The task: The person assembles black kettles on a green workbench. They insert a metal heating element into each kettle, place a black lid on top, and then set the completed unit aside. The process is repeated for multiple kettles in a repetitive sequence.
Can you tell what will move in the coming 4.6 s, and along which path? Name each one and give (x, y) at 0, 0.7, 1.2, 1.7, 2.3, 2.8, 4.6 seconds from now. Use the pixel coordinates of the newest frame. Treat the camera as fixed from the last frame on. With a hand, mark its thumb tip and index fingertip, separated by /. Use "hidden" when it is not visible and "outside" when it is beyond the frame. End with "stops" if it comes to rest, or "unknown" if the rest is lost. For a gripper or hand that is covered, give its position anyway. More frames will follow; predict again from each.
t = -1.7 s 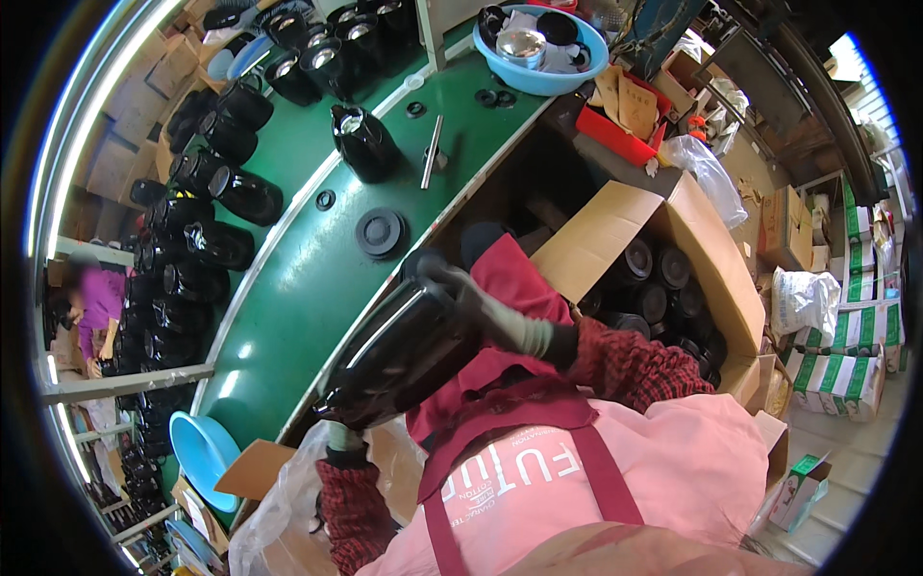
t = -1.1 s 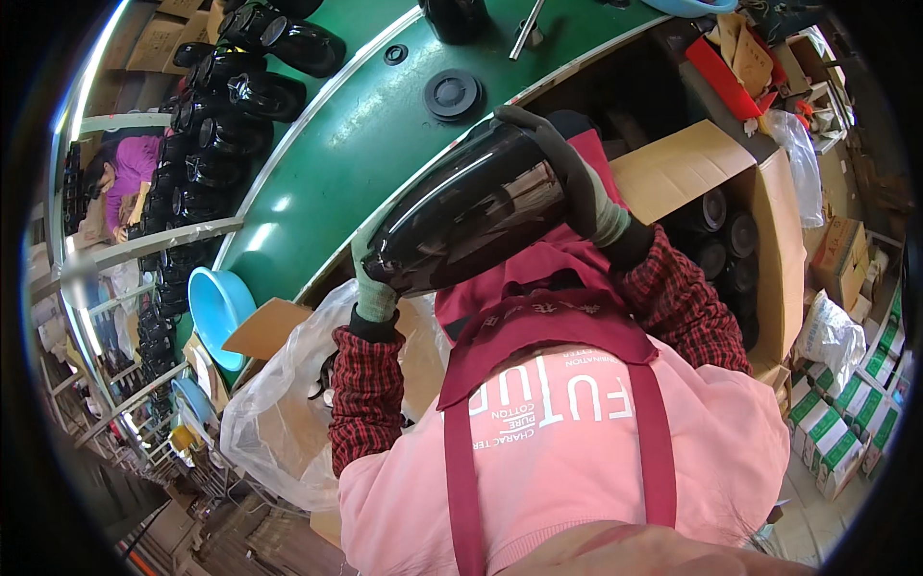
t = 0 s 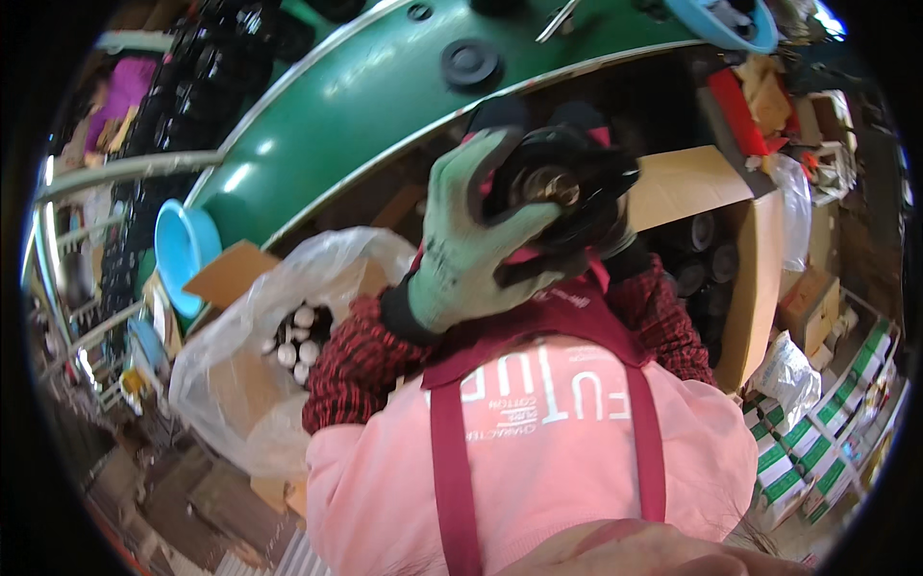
glossy black kettle body: (562, 187) (527, 166) (591, 198) (585, 205) (573, 198) (570, 196) (528, 169)
left hand: (556, 266)/(546, 210) (402, 130)/(437, 100) (578, 178)/(554, 94) (591, 292)/(603, 196) (569, 264)/(570, 213) (530, 260)/(530, 146) (528, 194)/(495, 115)
right hand: (592, 167)/(555, 135) (637, 188)/(612, 109) (601, 179)/(572, 147) (599, 187)/(569, 159) (582, 198)/(595, 164) (606, 195)/(624, 167) (539, 44)/(536, 37)

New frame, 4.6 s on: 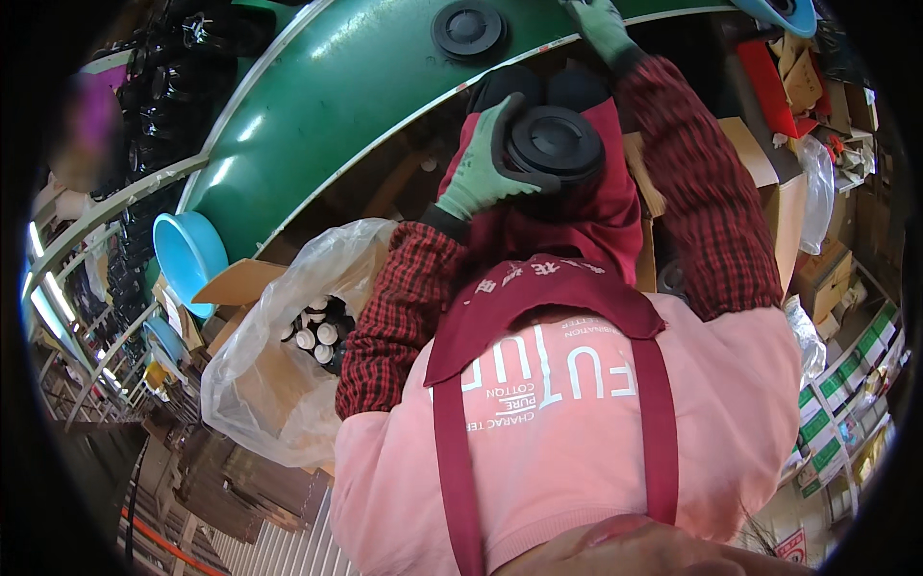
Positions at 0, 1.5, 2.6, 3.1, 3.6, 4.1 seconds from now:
glossy black kettle body: (548, 161) (590, 207) stops
metal T-handle wrench: hidden (614, 141) (551, 131) (556, 132) (554, 134) (563, 142)
round black base cap: (555, 141) (583, 191) (572, 177) (585, 174) (585, 174) (584, 183)
left hand: (548, 195)/(512, 98) (641, 92)/(644, 86) (543, 146)/(546, 109) (575, 149)/(546, 117) (561, 153)/(554, 118) (558, 175)/(539, 126)
right hand: (562, 3)/outside (548, 233)/(542, 219) (562, 119)/(563, 102) (573, 120)/(560, 85) (570, 126)/(555, 95) (580, 151)/(567, 130)

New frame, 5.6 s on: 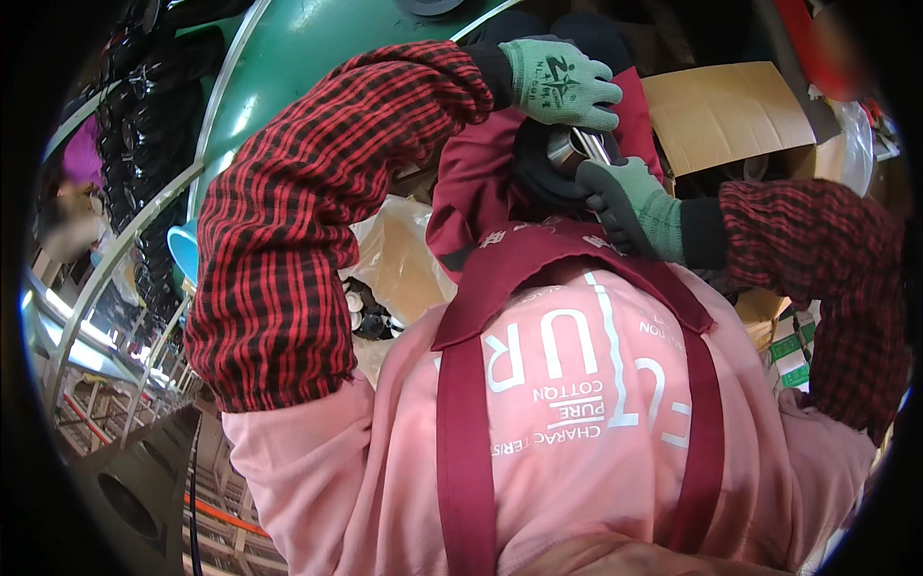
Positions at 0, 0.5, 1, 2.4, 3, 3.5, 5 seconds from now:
glossy black kettle body: (551, 181) (551, 181) (571, 158) (589, 162) (644, 104) (605, 139) (501, 94)
metal T-handle wrench: (580, 147) (592, 3) outside hidden outside stops
round black base cap: (555, 164) (569, 133) (572, 128) (498, 5) (326, 5) stops
left hand: (572, 120)/(604, 120) (541, 91)/(506, 16) (538, 153)/(514, 84) (461, 41)/(454, 3) (477, 111)/(457, 48) (519, 155)/(526, 94) (510, 154)/(490, 117)
right hand: (569, 171)/(584, 198) (594, 28)/(607, 48) outside (631, 98)/(602, 58) (685, 133)/(704, 108) (685, 136)/(685, 90) outside

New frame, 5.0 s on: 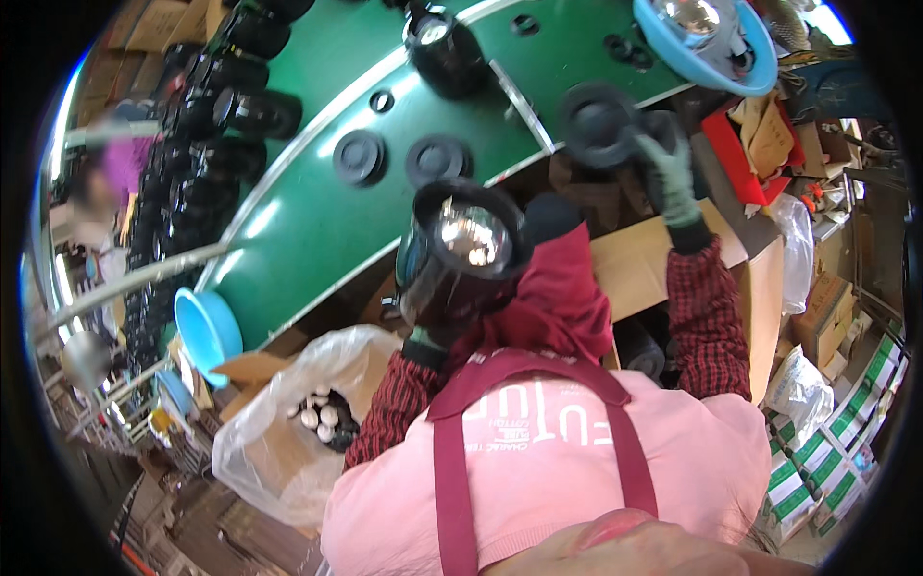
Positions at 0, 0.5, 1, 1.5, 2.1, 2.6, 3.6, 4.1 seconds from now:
glossy black kettle body: (461, 256) (396, 295) (408, 293) (417, 309) (433, 320) (398, 265) (346, 266) (337, 250)
round black base cap: (598, 125) (478, 158) (456, 203) (500, 272) (549, 243) hidden hidden hidden
left hand: (468, 301)/(455, 272) (437, 331)/(423, 309) (432, 329)/(405, 302) (425, 326)/(401, 294) (424, 323)/(405, 290) (419, 328)/(402, 295) (337, 280)/(320, 250) (328, 265)/(314, 237)
right hand: (642, 131)/(653, 113) (481, 180)/(476, 126) (450, 238)/(453, 155) (527, 288)/(529, 205) (592, 220)/(570, 229) outside (389, 307)/(370, 262) (384, 272)/(370, 235)

